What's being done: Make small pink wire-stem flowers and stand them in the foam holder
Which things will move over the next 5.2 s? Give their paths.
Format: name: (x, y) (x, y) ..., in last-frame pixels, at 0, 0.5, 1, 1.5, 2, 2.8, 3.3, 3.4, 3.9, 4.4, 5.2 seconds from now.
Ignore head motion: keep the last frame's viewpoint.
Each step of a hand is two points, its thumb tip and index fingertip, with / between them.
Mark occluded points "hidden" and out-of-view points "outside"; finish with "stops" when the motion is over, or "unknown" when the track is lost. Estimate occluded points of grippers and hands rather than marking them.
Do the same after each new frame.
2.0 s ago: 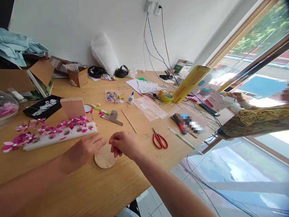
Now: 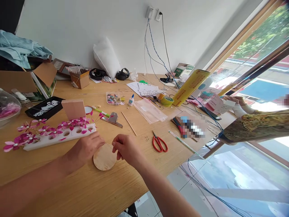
small pink wire-stem flower: (107, 143) (100, 147) (100, 148) (101, 151) (102, 150) (103, 151) (102, 151) (109, 148) (98, 149) (104, 148) (95, 153)
left hand: (102, 142)/(104, 148) (108, 142)/(104, 148) (105, 141)/(104, 146) (106, 140)/(107, 147) (110, 146)/(108, 150) (111, 146)/(106, 150) (109, 147)/(108, 152) (108, 146)/(108, 152) (106, 145)/(102, 149) (103, 148)/(102, 154) (102, 148)/(98, 153)
right hand: (115, 144)/(113, 146) (114, 145)/(109, 150) (115, 143)/(111, 148) (112, 146)/(109, 150) (114, 146)/(112, 153) (115, 151)/(110, 152) (116, 147)/(113, 152) (114, 145)/(113, 152) (111, 149)/(106, 146) (110, 146)/(107, 153) (110, 149)/(105, 155)

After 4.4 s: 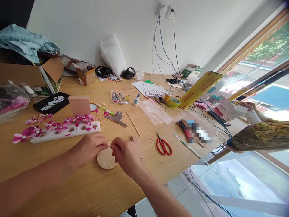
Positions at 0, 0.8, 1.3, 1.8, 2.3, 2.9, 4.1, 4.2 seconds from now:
small pink wire-stem flower: (108, 147) (99, 151) (96, 148) (97, 153) (87, 153) (95, 151) (94, 154) (94, 155)
left hand: (108, 147)/(106, 153) (107, 147)/(102, 151) (102, 143)/(99, 148) (101, 148)/(99, 153) (93, 148)/(89, 154) (83, 155)/(88, 166) (99, 149)/(95, 154) (98, 149)/(97, 155)
right hand: (115, 146)/(112, 152) (114, 148)/(109, 154) (117, 143)/(112, 141) (111, 149)/(106, 153) (102, 154)/(97, 148) (101, 152)/(100, 158) (112, 150)/(106, 156) (112, 149)/(107, 155)

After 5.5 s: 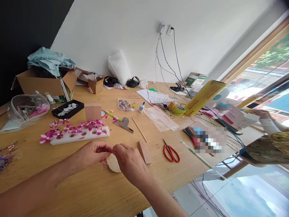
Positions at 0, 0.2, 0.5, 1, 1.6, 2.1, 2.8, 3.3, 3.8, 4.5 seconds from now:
small pink wire-stem flower: (105, 160) (104, 158) (101, 155) (101, 161) (103, 158) (107, 162) (108, 157) (111, 159) (110, 158) (119, 152)
left hand: (112, 154)/(114, 155) (112, 151)/(113, 154) (111, 150)/(109, 153) (112, 153)/(108, 155) (114, 151)/(112, 155) (118, 155)/(115, 158) (120, 150)/(118, 152) (119, 154)/(120, 158) (120, 150)/(118, 153) (115, 151)/(118, 157)
right hand: (115, 151)/(114, 158) (116, 151)/(114, 157) (124, 147)/(120, 151) (117, 155)/(112, 158) (123, 147)/(119, 147) (125, 155)/(119, 160) (124, 157)/(118, 155) (124, 152)/(122, 157) (124, 156)/(119, 153) (124, 152)/(123, 157)

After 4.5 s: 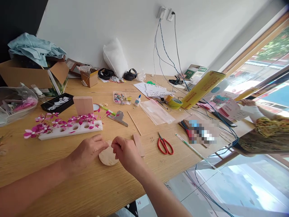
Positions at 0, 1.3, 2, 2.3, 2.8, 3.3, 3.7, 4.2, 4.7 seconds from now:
small pink wire-stem flower: (109, 146) (98, 155) (107, 148) (99, 155) (110, 147) (99, 157) (110, 146) (98, 157) (101, 150)
left hand: (104, 146)/(108, 151) (110, 147)/(107, 148) (108, 146)/(108, 151) (110, 148)/(107, 149) (105, 149)/(108, 156) (110, 149)/(107, 150) (103, 149)/(105, 156) (111, 149)/(108, 151) (106, 147)/(105, 153)

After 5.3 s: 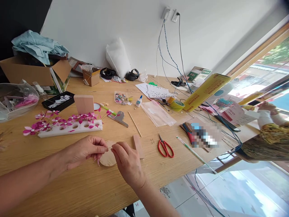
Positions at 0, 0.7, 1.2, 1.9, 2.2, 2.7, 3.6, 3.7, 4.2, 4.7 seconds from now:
small pink wire-stem flower: (98, 158) (100, 158) (112, 146) (99, 157) (111, 148) (99, 158) (105, 147) (105, 147) (109, 146) (100, 158)
left hand: (110, 150)/(106, 152) (114, 150)/(110, 153) (106, 149)/(106, 158) (110, 150)/(107, 155) (106, 147)/(106, 156) (112, 150)/(108, 154) (109, 148)/(111, 149) (109, 148)/(111, 150) (106, 145)/(107, 152) (112, 150)/(109, 151)
right hand: (114, 149)/(111, 150) (119, 152)/(113, 157) (117, 147)/(117, 152) (118, 150)/(113, 155) (117, 149)/(116, 152) (118, 152)/(111, 155) (116, 146)/(112, 152) (116, 147)/(112, 152) (116, 145)/(114, 150) (116, 150)/(109, 154)

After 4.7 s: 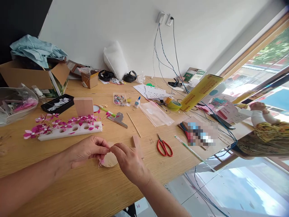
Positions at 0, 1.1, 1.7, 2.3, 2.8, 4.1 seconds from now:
small pink wire-stem flower: (101, 159) (98, 158) (94, 153) (106, 145) (97, 156) (105, 152)
left hand: (112, 150)/(110, 152) (108, 150)/(106, 154) (105, 145)/(103, 149) (101, 148)/(103, 156) (107, 145)/(104, 149) (106, 152)/(106, 158)
right hand: (117, 151)/(110, 154) (114, 150)/(109, 154) (111, 143)/(107, 143) (110, 147)/(107, 152) (114, 149)/(107, 148) (112, 150)/(111, 155)

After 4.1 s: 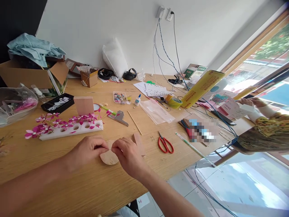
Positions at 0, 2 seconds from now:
small pink wire-stem flower: (107, 150) (101, 141)
left hand: (107, 150)/(108, 156) (102, 154)/(105, 156)
right hand: (114, 148)/(113, 153) (111, 154)/(113, 156)

